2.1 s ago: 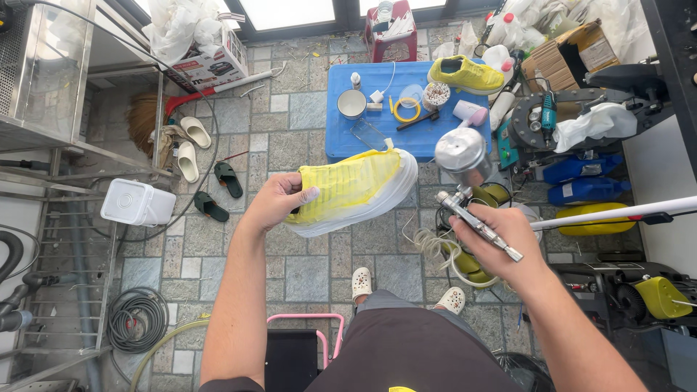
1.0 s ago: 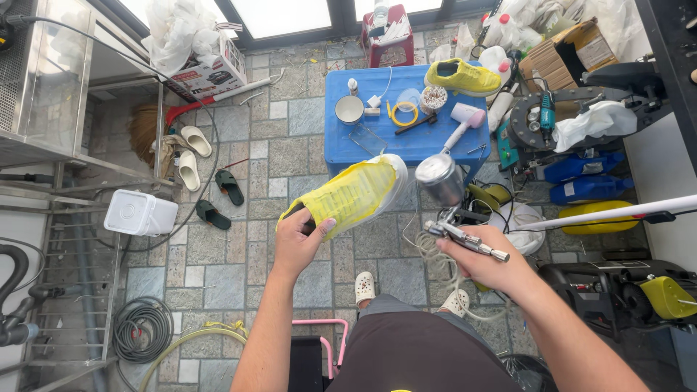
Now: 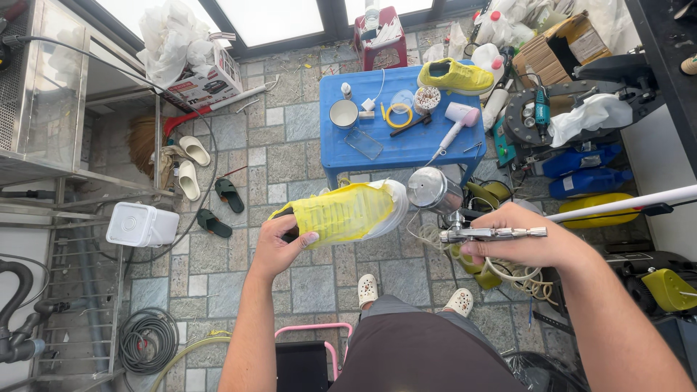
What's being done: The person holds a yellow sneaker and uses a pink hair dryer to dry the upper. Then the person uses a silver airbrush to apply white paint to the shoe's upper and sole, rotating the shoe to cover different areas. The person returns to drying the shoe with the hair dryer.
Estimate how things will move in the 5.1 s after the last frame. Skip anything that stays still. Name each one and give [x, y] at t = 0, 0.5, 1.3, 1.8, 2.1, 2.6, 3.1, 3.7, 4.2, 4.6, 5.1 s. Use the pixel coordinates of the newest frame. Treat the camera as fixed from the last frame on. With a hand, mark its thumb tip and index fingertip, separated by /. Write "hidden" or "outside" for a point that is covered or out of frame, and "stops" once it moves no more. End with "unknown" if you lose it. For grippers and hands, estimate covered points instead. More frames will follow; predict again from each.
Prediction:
yellow-taped sneaker with white sole: [343, 213] [346, 228] [360, 216] [336, 189] [336, 181] [329, 177] [329, 180] [319, 186] [319, 180] [316, 184] [325, 201]
silver airbrush spray gun: [453, 220] [470, 170] [451, 194] [443, 215] [423, 205] [417, 238] [421, 211] [426, 233] [429, 207] [422, 232] [448, 196]
left hand: [316, 236]/[313, 225] [316, 251]/[311, 236] [330, 206]/[328, 196] [329, 188]/[316, 183] [331, 185]/[320, 178] [324, 180]/[312, 175] [322, 177]/[310, 173] [303, 163]/[293, 168] [306, 167]/[296, 171] [299, 161]/[289, 169] [294, 167]/[293, 173]
right hand: [464, 250]/[482, 256] [454, 196]/[445, 201] [438, 210]/[417, 223] [445, 239]/[458, 239] [417, 237]/[424, 243] [417, 267]/[433, 278] [416, 241]/[424, 251] [420, 265]/[434, 273] [415, 240]/[426, 254] [419, 267]/[432, 275] [433, 231]/[444, 240]

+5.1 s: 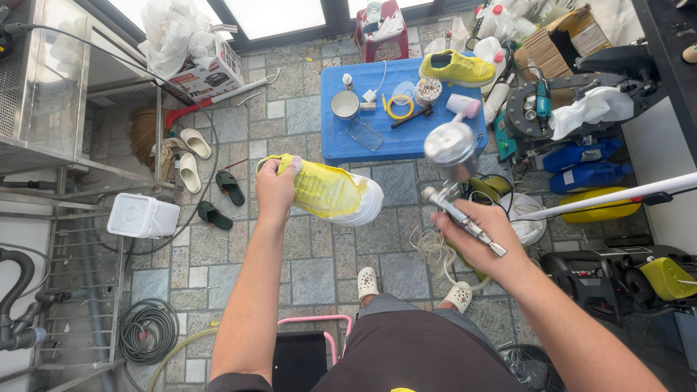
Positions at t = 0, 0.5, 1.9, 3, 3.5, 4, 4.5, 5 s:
yellow-taped sneaker with white sole: [327, 192] [330, 194] [354, 212] [349, 207] [350, 207] [326, 196] [345, 209] [362, 194]
silver airbrush spray gun: [450, 185] [421, 216] [463, 211] [433, 187] [429, 209] [466, 184] [468, 193] [444, 199]
left hand: [296, 158]/[295, 164] [298, 161]/[300, 165] [334, 168]/[337, 168] [336, 194]/[327, 184] [339, 198]/[326, 187] [332, 201]/[318, 181] [343, 206]/[328, 187] [366, 197]/[349, 187]
right hand: [435, 220]/[445, 229] [418, 250]/[429, 259] [460, 248]/[461, 261] [422, 218]/[430, 222] [429, 238]/[443, 248] [444, 212]/[448, 228] [449, 220]/[450, 232] [429, 230]/[436, 245]

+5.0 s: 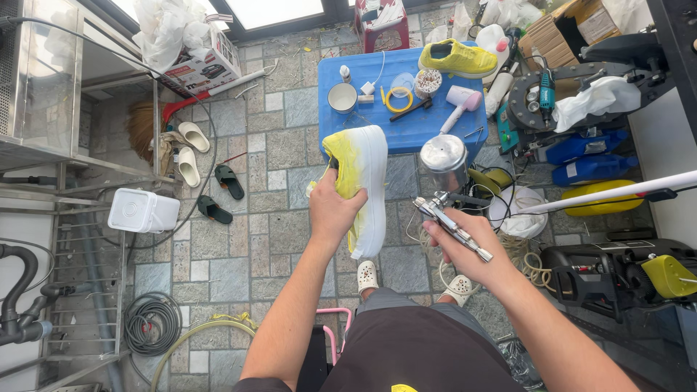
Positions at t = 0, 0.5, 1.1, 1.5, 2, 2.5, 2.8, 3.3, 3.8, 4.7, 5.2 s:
yellow-taped sneaker with white sole: [359, 188] [367, 182] [370, 171] [375, 175] [374, 172] [384, 180] [385, 182] [384, 177] [387, 177] [393, 190] [391, 190]
silver airbrush spray gun: [442, 194] [433, 176] [435, 201] [436, 184] [431, 195] [452, 198] [457, 199] [447, 206] [450, 188] [467, 174] [460, 205]
left hand: [363, 191]/[346, 181] [372, 185]/[357, 172] [373, 178]/[353, 168] [373, 180]/[359, 171] [374, 183]/[359, 177] [387, 191]/[370, 174] [386, 190]/[370, 177] [390, 187]/[374, 176] [388, 187]/[373, 175] [386, 177]/[379, 175] [380, 174]/[374, 177]
right hand: [427, 225]/[434, 240] [415, 205]/[425, 220] [423, 229]/[431, 241] [421, 215]/[428, 229] [417, 225]/[424, 239] [436, 229]/[441, 239] [441, 234]/[444, 242] [435, 235]/[442, 248] [433, 221]/[441, 235] [448, 205]/[459, 223] [449, 236]/[466, 253]

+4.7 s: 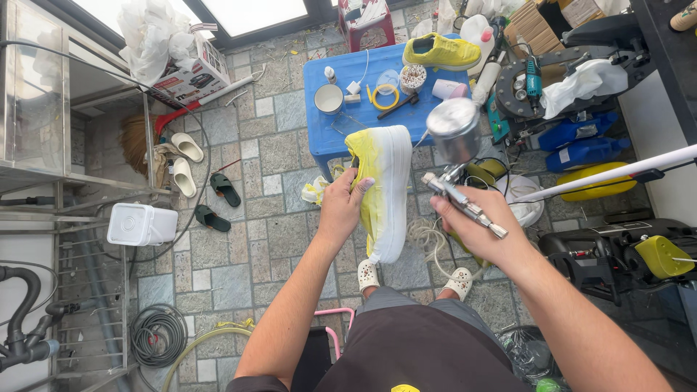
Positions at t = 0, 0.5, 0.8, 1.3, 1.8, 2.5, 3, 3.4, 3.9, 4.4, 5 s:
yellow-taped sneaker with white sole: [381, 191] [379, 191] [377, 197] [372, 201] [374, 197] [369, 196] [377, 196] [375, 204] [364, 181] stops
silver airbrush spray gun: [452, 171] [447, 202] [464, 177] [457, 187] [462, 180] [473, 162] [473, 168] [455, 181] [447, 189] [419, 212] [444, 182]
left hand: [372, 178]/[367, 176] [366, 176]/[362, 179] [366, 181]/[363, 179] [367, 198]/[361, 182] [370, 204]/[362, 188] [355, 205]/[351, 193] [361, 220]/[355, 207] [371, 189]/[364, 193] [360, 196]/[352, 185] stops
right hand: [435, 204]/[447, 221] [438, 234]/[456, 251] [449, 211]/[453, 223] [445, 220]/[455, 231] [444, 212]/[455, 227] [452, 193]/[454, 200] [449, 184]/[430, 193] [432, 205]/[418, 211] [441, 218]/[450, 224] [415, 244]/[429, 259] [432, 215]/[441, 226]

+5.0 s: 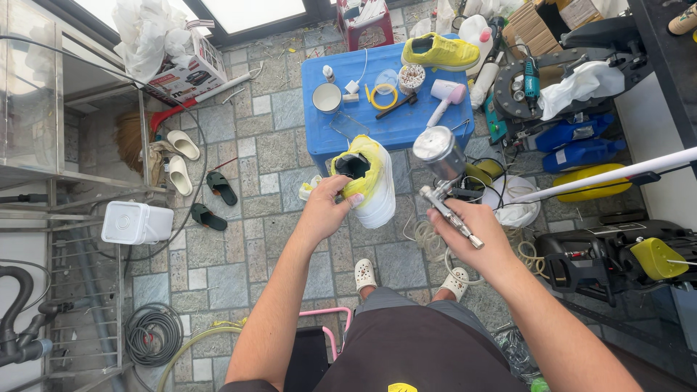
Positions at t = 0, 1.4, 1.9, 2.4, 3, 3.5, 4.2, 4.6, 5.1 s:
yellow-taped sneaker with white sole: [366, 182] [355, 193] [364, 186] [422, 186] [535, 193] [501, 174] [468, 164] [457, 163] [468, 165]
silver airbrush spray gun: [442, 183] [501, 183] [515, 212] outside outside outside outside outside outside
left hand: [361, 197]/[354, 182] [292, 216]/[305, 199] [292, 205]/[306, 191] [348, 188]/[360, 180] [493, 201]/[503, 195] [471, 191]/[486, 169] [437, 177]/[447, 159] [427, 173]/[436, 157] [437, 172]/[448, 158]
right hand: [431, 216]/[440, 226] [475, 207]/[479, 215] [495, 248]/[491, 237] [648, 320]/[659, 323] outside outside outside outside outside

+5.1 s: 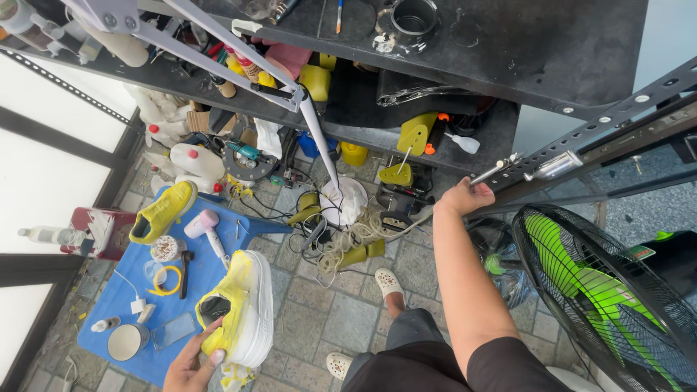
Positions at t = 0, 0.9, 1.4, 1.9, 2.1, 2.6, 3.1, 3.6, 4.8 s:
yellow-taped sneaker with white sole: [240, 309] [231, 322] outside outside outside outside outside outside outside
silver airbrush spray gun: [521, 166] [550, 137] hidden hidden hidden hidden hidden hidden hidden
pink hair dryer: [205, 226] [205, 226] [205, 226] [238, 281] [224, 299] outside outside outside outside
left hand: [221, 352]/[221, 326] [219, 362]/[213, 343] outside outside outside outside outside outside outside
right hand: [470, 175]/[483, 181] [431, 183]/[456, 180] [285, 263]/[286, 250] [271, 245]/[292, 222] [261, 249]/[271, 240] outside outside outside outside

